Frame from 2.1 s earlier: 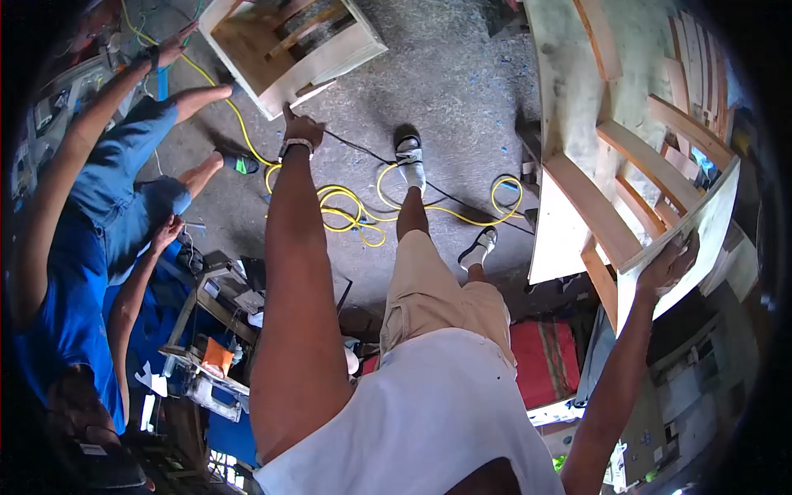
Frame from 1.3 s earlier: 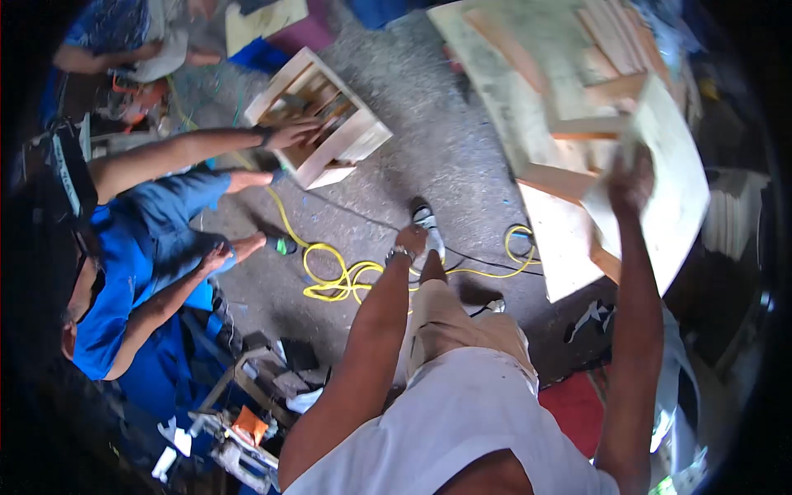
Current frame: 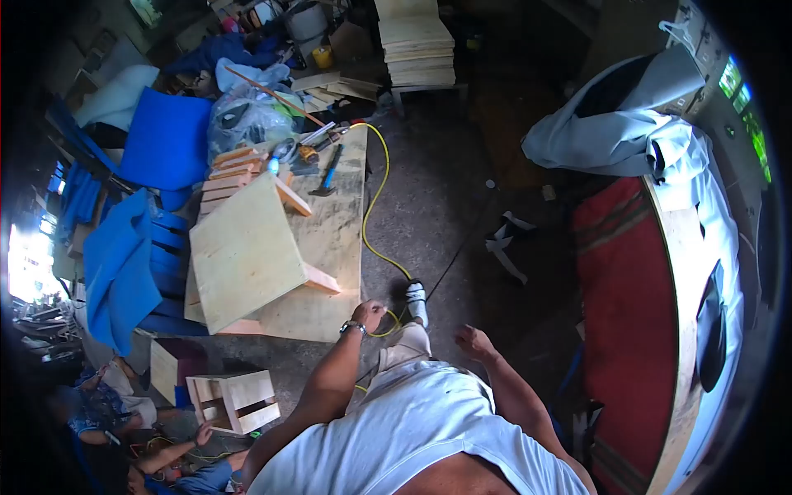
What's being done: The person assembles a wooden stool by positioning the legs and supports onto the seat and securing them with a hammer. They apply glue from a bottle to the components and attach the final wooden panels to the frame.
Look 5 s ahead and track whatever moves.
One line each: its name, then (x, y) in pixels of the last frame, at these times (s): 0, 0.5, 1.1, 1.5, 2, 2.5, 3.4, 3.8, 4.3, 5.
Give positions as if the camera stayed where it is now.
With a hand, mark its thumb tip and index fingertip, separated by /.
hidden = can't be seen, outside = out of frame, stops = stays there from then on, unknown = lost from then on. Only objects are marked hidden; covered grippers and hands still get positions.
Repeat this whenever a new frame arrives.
left hand: (384, 310)/(379, 310) (374, 281)/(368, 288) (406, 176)/(401, 184) (403, 214)/(401, 223) (346, 109)/(345, 117) (440, 170)/(444, 182) (387, 107)/(379, 106) outside (363, 197)/(368, 212) (314, 265)/(313, 295)
right hand: (458, 338)/(459, 337) (516, 289)/(516, 295) (533, 187)/(534, 190) (501, 125)/(500, 127) (459, 99)/(460, 103) (395, 73)/(395, 75) (422, 100)/(423, 100) (419, 102)/(422, 101) (388, 125)/(388, 126) (359, 145)/(358, 145)

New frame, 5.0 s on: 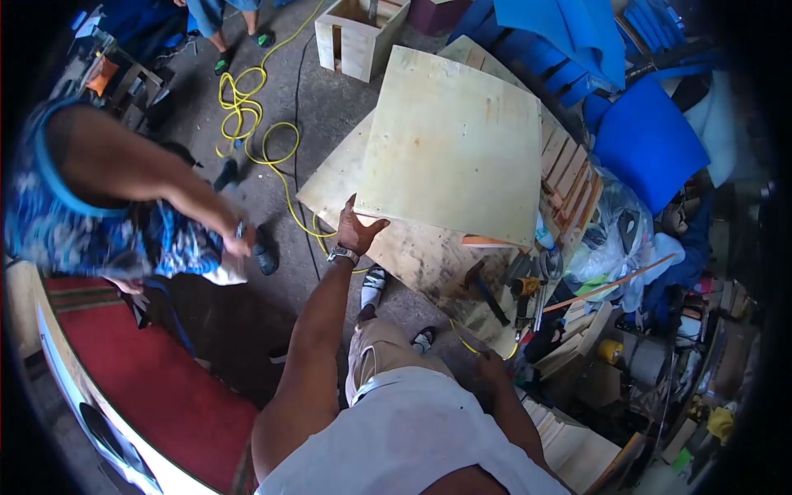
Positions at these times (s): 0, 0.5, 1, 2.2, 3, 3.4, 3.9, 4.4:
wooden stool frame with plywood seat: (453, 148) (488, 134) (486, 92) (396, 146) (416, 152) (391, 160) (461, 134) (453, 162)
wide wooden plank: hidden hidden hidden (475, 188) (442, 204) (425, 198) hidden hidden
left hand: (385, 222)/(357, 196) (472, 228)/(451, 214) (517, 71)/(504, 73) (300, 160)/(318, 158) (313, 156)/(313, 170) (271, 139)/(278, 161) (352, 174)/(341, 161) (377, 237)/(370, 227)
right hand: (480, 355)/(483, 351) (500, 319)/(502, 312) (496, 341)/(497, 336) (460, 252)/(456, 252) (558, 225)/(550, 212) (528, 137)/(516, 154) (522, 238)/(526, 227) (496, 266)/(502, 258)

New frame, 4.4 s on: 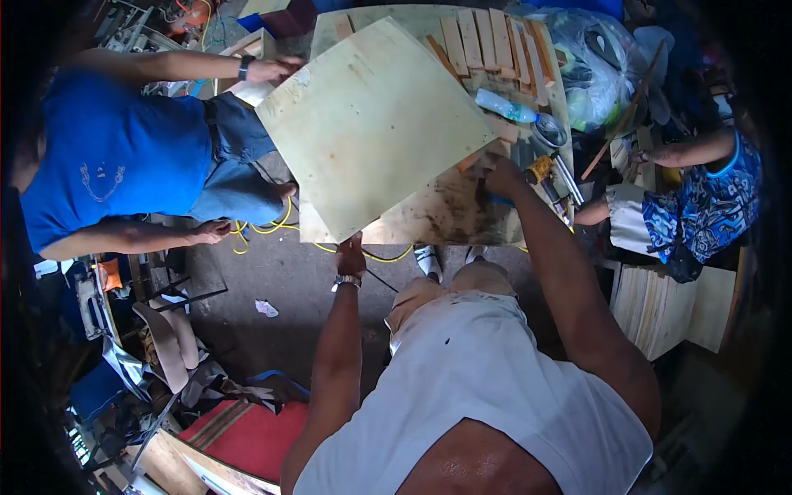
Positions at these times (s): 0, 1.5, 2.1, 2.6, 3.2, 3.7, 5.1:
wooden stool frame with plywood seat: (374, 127) (379, 127) (414, 130) (411, 130) (378, 127) (375, 129) (389, 199)
left hand: (357, 234)/(350, 230) (313, 186)/(313, 192) (379, 172)/(385, 190) (450, 240)/(440, 233) (411, 247)/(389, 239) (386, 283)/(381, 273) (303, 251)/(312, 239)
right hand: (480, 178)/(484, 167) (528, 284)/(528, 287) (563, 281)/(561, 282) (554, 257)/(551, 254) (479, 195)/(475, 169) (455, 238)/(454, 229) (474, 204)/(472, 193)

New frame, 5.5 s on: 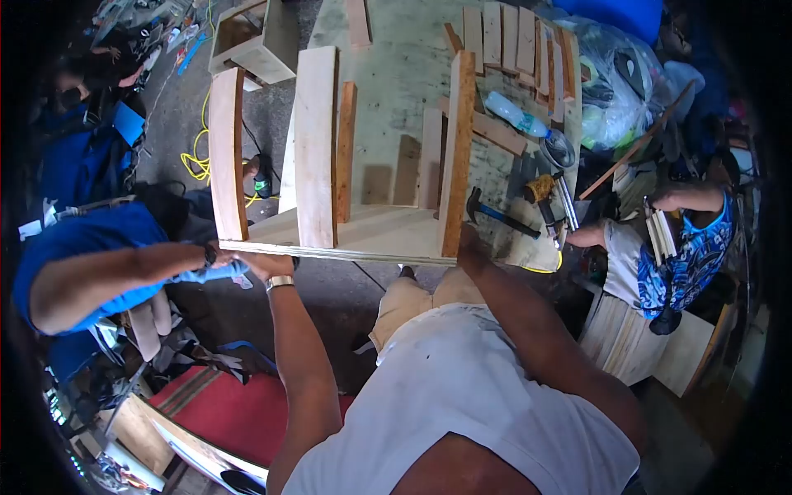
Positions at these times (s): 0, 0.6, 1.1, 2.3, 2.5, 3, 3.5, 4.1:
wooden stool frame with plywood seat: (340, 204) (356, 230) (344, 215) (322, 209) stops
wide wooden plank: (317, 148) (325, 161) (327, 173) (318, 174) (318, 174) (340, 174) (374, 186) (331, 162)
left hand: (236, 248)/(253, 229) (248, 194)/(207, 199) (248, 199)/(209, 195) (247, 197)/(213, 187) (247, 196)/(213, 187) (248, 195)/(212, 185) (249, 190)/(213, 177) (242, 175)/(209, 179)
right hand: (440, 232)/(438, 221) (357, 63)/(345, 40) (283, 112)/(306, 99) (290, 103)/(313, 97) (293, 102)/(319, 96) (329, 95)/(355, 93) (404, 106)/(417, 108) (291, 80)/(317, 68)

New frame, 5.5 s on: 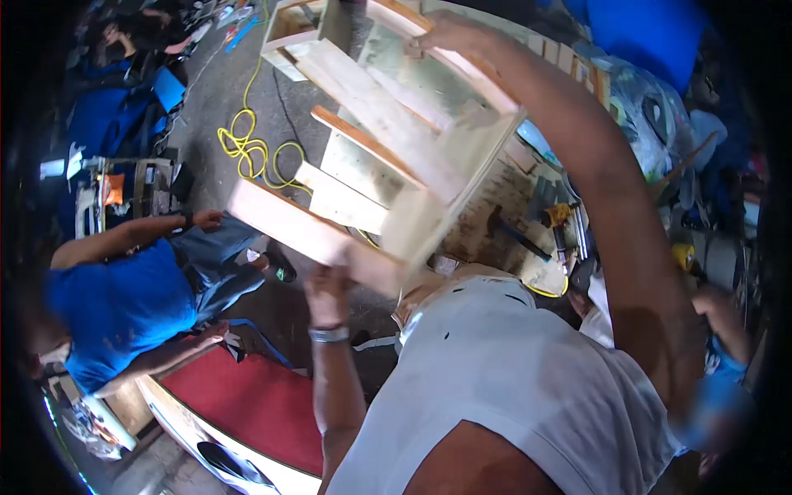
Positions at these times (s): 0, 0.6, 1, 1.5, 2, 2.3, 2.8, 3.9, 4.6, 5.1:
wooden stool frame with plywood seat: (402, 173) (389, 165) (353, 165) (387, 181) (403, 171) (407, 168) (400, 168) (383, 148) (382, 159) (376, 161)
wide wooden plank: (377, 118) (331, 143) (327, 146) (364, 145) (351, 139) (353, 152) (353, 155) (342, 160) (209, 235) (182, 197)
left hand: (341, 257)/(346, 252) (363, 266)/(390, 255) (287, 236)/(306, 226) (310, 127)/(295, 136) (307, 131)/(294, 142) (310, 159)/(297, 167) (309, 162)/(300, 174) (297, 170)/(292, 179) (191, 275)/(189, 267) (173, 238)/(188, 250)
right hand: (411, 47)/(411, 33) (369, 54)/(375, 46) (368, 56)/(367, 50) (355, 55)/(368, 52) (348, 58)/(371, 50) (348, 57)/(370, 49) (347, 59)/(369, 52) (346, 52)/(366, 46) (356, 47)/(376, 43) (393, 38)/(402, 18)

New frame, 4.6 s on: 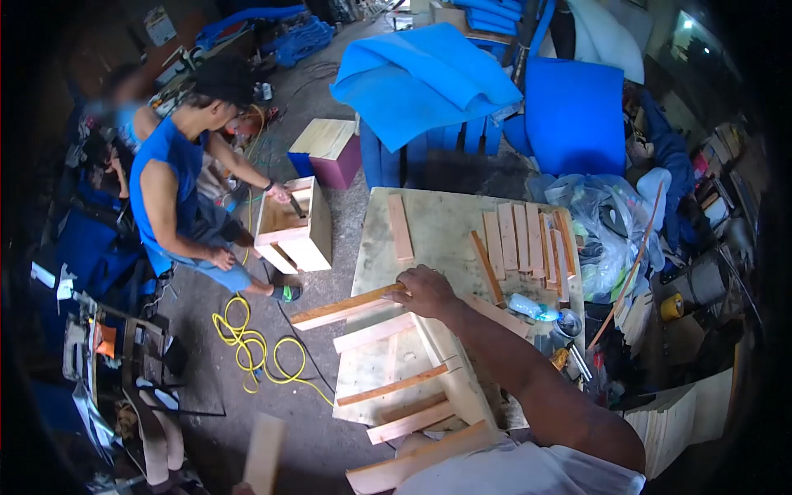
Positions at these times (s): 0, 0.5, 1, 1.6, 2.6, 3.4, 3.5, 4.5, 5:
wide wooden plank: (262, 455) (256, 433) (466, 419) (577, 408) outside (575, 447) (575, 441) (492, 377) (480, 362)
hammer with blue and black handle: (525, 393) (525, 393) (525, 393) (525, 393) (525, 393) (525, 393) (525, 393) (516, 386) (512, 382)
left hand: (253, 491)/(246, 482) (255, 476)/(265, 481) (465, 476)/(463, 467) (577, 477)/(575, 453) outside outside outside (465, 422)/(454, 421) (461, 422)/(452, 420)
right hand: (391, 295)/(404, 285) (446, 311)/(451, 291) (567, 422)/(563, 412) (579, 469)/(584, 446) outside (561, 485)/(579, 467) (567, 471)/(578, 456) (495, 381)/(504, 381) (503, 388)/(508, 388)

